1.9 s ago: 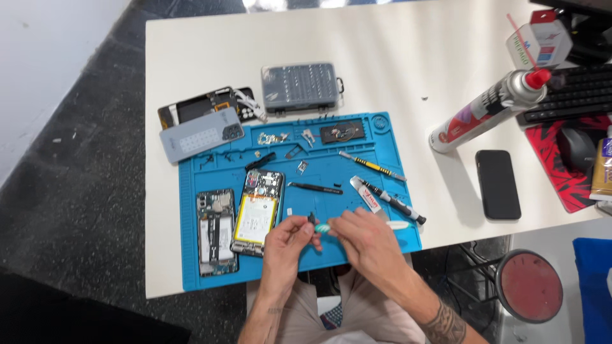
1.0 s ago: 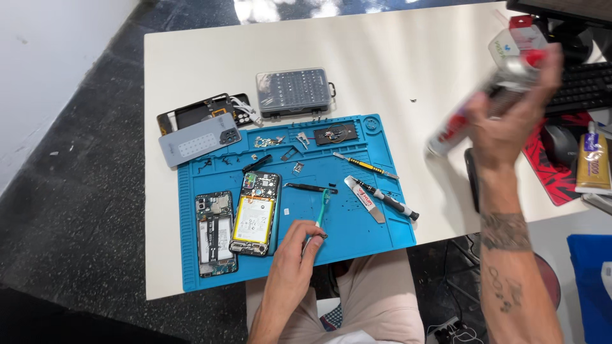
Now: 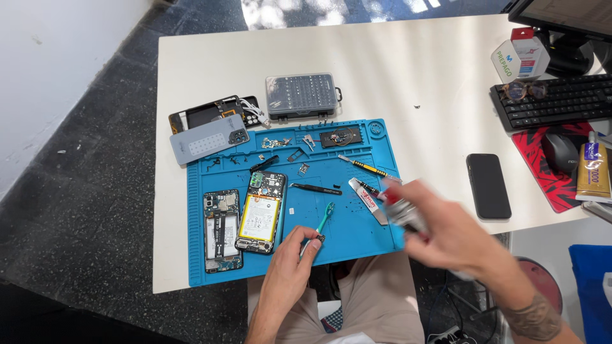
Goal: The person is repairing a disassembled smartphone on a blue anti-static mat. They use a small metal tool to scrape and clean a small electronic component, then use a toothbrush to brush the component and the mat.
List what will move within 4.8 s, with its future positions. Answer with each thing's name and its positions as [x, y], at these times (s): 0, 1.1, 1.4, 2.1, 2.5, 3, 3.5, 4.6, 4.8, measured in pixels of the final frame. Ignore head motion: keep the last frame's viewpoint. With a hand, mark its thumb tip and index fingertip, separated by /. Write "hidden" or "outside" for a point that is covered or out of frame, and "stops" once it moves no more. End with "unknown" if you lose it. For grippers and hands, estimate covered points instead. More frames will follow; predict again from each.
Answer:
small circuit board: [318, 238] [315, 215] [316, 217] [316, 216] [317, 216] [314, 213] [319, 218] [315, 217] [311, 216]
teal toothbrush: [319, 229] [372, 219] [361, 224] [365, 222] [365, 226] [358, 241] [358, 245] [405, 231] [464, 214]
spray can with red nozzle: [406, 212] [475, 141] stops
left hand: [316, 240]/[319, 243] [314, 219]/[316, 217] [316, 224]/[316, 218] [318, 222]/[318, 221] [318, 221]/[318, 221] [317, 220]/[315, 220] [317, 223]/[319, 222] [316, 220]/[318, 219] [311, 219]/[319, 218]
right hand: [412, 236]/[385, 183] [347, 217]/[342, 221] [333, 227]/[338, 234] [335, 223]/[345, 235] [335, 225]/[344, 236] [329, 228]/[336, 236] [330, 229]/[335, 237] [384, 222]/[374, 217] [434, 196]/[437, 202]

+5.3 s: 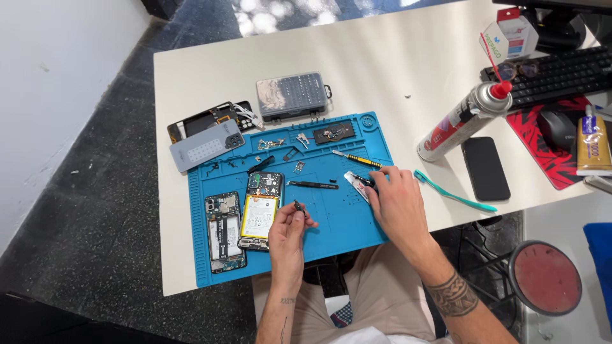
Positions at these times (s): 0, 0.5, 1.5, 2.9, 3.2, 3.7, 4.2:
small circuit board: [299, 207] [275, 213] [296, 208] [312, 210] [314, 211] [313, 208] [309, 208]
black tweezers: [314, 184] [314, 184] [342, 203] [337, 216] stops
left hand: [299, 214]/[301, 205] [276, 218]/[282, 215] [297, 211]/[306, 212] [307, 209]/[313, 214] [310, 210]/[316, 214] [309, 210]/[314, 213] [305, 208]/[314, 211]
right hand: [366, 188]/[371, 176] [388, 161]/[381, 156] [336, 209]/[332, 192] [317, 212]/[317, 220] [324, 211]/[324, 218] [324, 213]/[319, 216] [325, 211]/[320, 214]

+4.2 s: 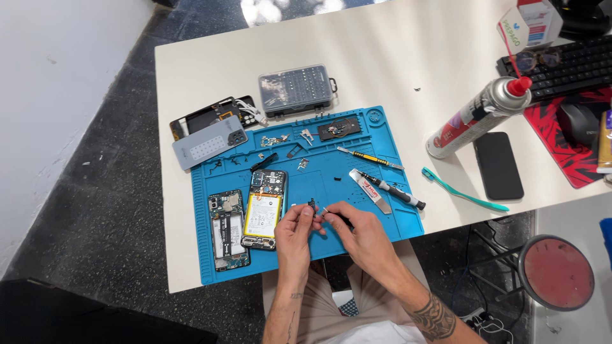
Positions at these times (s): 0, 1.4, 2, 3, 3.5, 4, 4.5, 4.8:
small circuit board: [313, 207] [318, 212] [312, 209] [326, 288] [308, 265] [313, 221] [322, 222] [321, 221]
black tweezers: [342, 220] [343, 217] [362, 212] [359, 202] [359, 202] [352, 219] [348, 228] [349, 227]
left hand: [308, 207]/[317, 209] [310, 209]/[317, 216] [307, 211]/[314, 210] [338, 286]/[328, 283] [307, 267]/[307, 265] [312, 223]/[320, 224] [320, 225]/[322, 224] [319, 225]/[321, 224]
right hand: [327, 212]/[323, 215] [326, 212]/[323, 215] [345, 210]/[341, 206] [344, 284]/[347, 276] [373, 192]/[371, 197] [340, 222]/[334, 219] [337, 232]/[330, 232] [338, 232]/[332, 234]

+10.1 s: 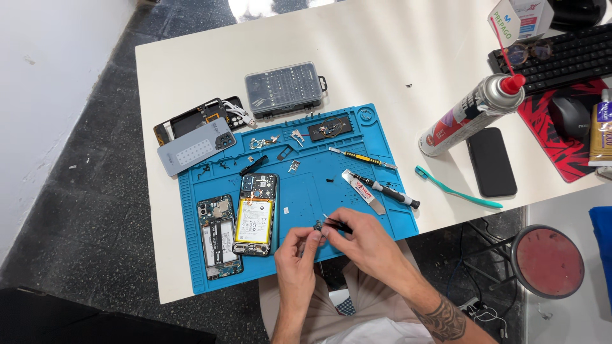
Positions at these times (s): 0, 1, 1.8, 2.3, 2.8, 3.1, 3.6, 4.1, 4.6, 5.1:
small circuit board: [318, 227] [304, 236] [314, 253] [310, 253] [314, 263] [316, 262] [314, 265] [319, 272] [321, 272] [318, 283]
black tweezers: [341, 226] [344, 242] [345, 261] [345, 264] [351, 273] [353, 271] [351, 278] [355, 276] [357, 278] [355, 290]
left hand: [316, 234]/[318, 234] [301, 238]/[310, 239] [309, 254]/[315, 256] [308, 259]/[310, 258] [309, 263]/[316, 268] [312, 263]/[320, 268] [311, 265]/[316, 269] [314, 274]/[317, 274] [316, 271]/[324, 276] [315, 277]/[323, 280]
right hand: [325, 229]/[327, 233] [321, 237]/[315, 240] [325, 262]/[321, 270] [326, 264]/[321, 263] [329, 272]/[324, 274] [332, 272]/[326, 274] [326, 275]/[329, 273] [334, 281]/[333, 278] [336, 284]/[335, 281] [335, 289]/[337, 289]

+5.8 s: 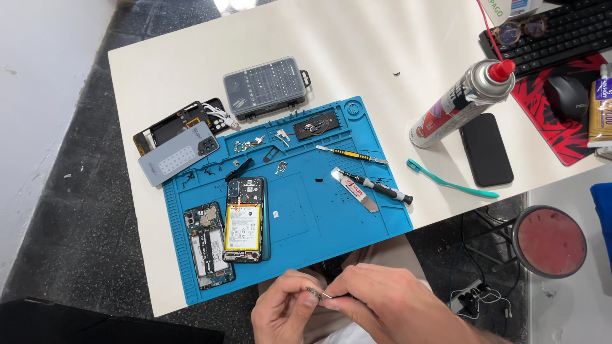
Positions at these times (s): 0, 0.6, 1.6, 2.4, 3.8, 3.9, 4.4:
small circuit board: [315, 293] [312, 301] [307, 255] [306, 216] stops
black tweezers: [351, 300] [353, 306] [343, 255] [327, 210] stops
left hand: [311, 289]/[319, 292] [308, 297]/[316, 300] [305, 257]/[309, 261] [300, 218]/[304, 213] [302, 222]/[302, 218] stops
right hand: [330, 303]/[333, 302] [331, 313]/[332, 309] [316, 261]/[320, 272] [308, 219]/[309, 213] [312, 216]/[314, 215] stops

